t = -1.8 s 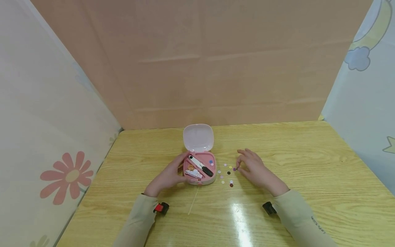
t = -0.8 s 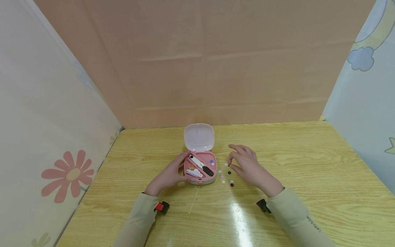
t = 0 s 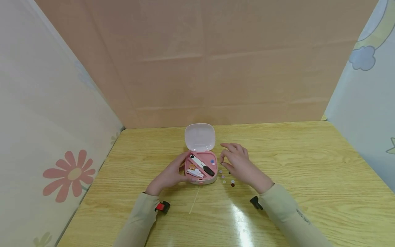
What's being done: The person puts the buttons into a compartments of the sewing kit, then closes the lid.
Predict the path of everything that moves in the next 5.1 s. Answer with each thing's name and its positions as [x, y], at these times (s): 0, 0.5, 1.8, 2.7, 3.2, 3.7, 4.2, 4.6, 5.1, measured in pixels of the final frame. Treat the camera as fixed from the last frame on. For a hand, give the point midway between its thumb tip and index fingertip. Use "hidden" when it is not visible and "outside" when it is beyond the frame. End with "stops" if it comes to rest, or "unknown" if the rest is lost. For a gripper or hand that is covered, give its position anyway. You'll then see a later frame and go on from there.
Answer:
dark round button: [221, 163] [217, 163] [210, 161] stops
right hand: [225, 166] [220, 166] [214, 162] [216, 164] [221, 163] [229, 163] [235, 164] [240, 164] [242, 164]

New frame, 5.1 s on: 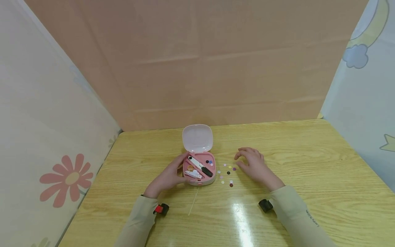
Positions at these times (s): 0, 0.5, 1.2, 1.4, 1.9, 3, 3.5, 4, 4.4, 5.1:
right hand: [240, 163] [238, 164] [237, 167] [237, 167] [238, 171] [240, 173] [239, 173] [239, 172] [240, 170] [239, 168]

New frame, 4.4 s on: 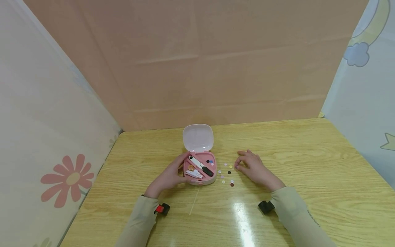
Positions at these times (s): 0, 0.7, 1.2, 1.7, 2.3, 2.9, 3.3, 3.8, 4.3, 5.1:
purple button: [235, 167] [235, 165] [234, 162] [229, 159] [223, 158] [218, 159] [215, 160] [213, 161] stops
right hand: [240, 169] [240, 168] [237, 165] [233, 162] [227, 161] [223, 162] [220, 164] [216, 166] stops

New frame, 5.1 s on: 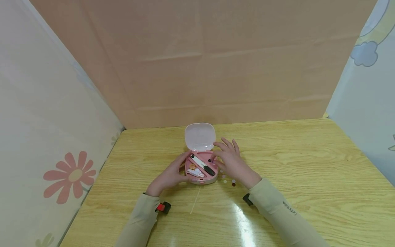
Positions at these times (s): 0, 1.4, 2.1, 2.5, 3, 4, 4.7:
right hand: [217, 165] [226, 161] [232, 160] [235, 160] [237, 161] [237, 163] [236, 166]

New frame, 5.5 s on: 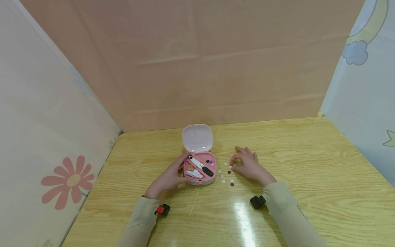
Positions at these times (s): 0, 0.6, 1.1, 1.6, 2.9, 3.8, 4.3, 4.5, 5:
yellow button: [230, 166] [232, 166] [232, 165] [233, 164] [232, 159] [224, 157] [219, 157] [217, 158] [213, 159]
right hand: [236, 169] [237, 169] [237, 167] [237, 166] [237, 163] [229, 159] [223, 160] [220, 160] [216, 163]

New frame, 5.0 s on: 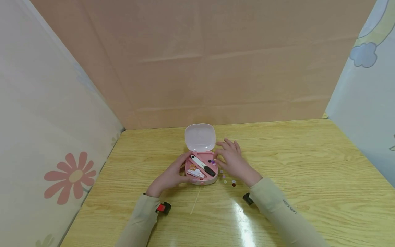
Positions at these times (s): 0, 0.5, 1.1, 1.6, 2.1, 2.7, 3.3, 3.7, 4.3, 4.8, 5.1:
right hand: [218, 163] [217, 164] [217, 165] [218, 164] [221, 164] [228, 164] [231, 163] [232, 163] [232, 165] stops

